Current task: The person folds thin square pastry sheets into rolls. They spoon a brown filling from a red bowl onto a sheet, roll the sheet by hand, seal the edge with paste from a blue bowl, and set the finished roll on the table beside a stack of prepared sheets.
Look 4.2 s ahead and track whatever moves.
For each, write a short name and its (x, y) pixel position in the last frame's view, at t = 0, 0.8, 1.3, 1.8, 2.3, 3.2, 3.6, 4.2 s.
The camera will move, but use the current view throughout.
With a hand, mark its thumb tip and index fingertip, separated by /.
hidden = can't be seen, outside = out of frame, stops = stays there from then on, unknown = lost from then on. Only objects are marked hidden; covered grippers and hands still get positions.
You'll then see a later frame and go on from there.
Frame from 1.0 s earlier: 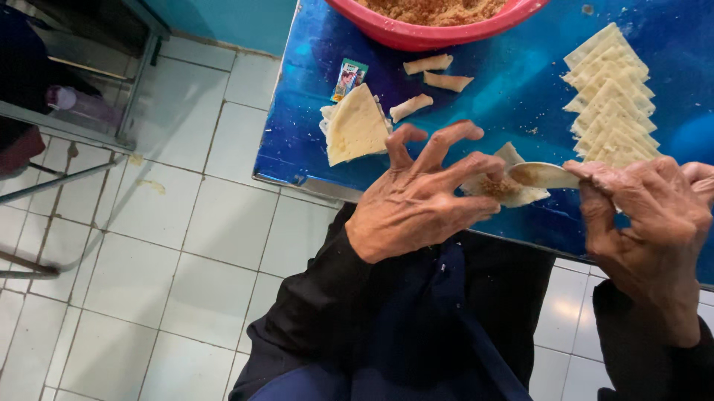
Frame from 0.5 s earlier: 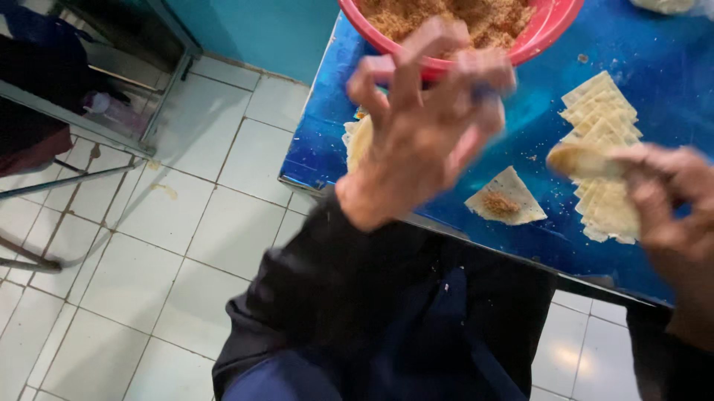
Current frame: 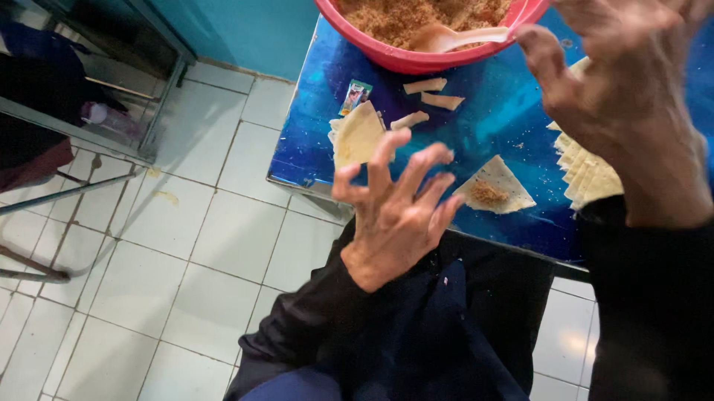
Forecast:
left hand: (458, 195)/(446, 179) (453, 194)/(458, 196) (467, 199)/(477, 190) (477, 198)/(486, 183) (479, 195)/(485, 184) (476, 200)/(485, 189) (477, 204)/(480, 198) (482, 200)/(483, 190)
right hand: (537, 57)/(539, 27) (534, 213)/(548, 196) (527, 208)/(547, 200) (526, 212)/(536, 203) (524, 221)/(536, 202) (520, 215)/(516, 197) (510, 221)/(518, 194) (498, 215)/(507, 192)

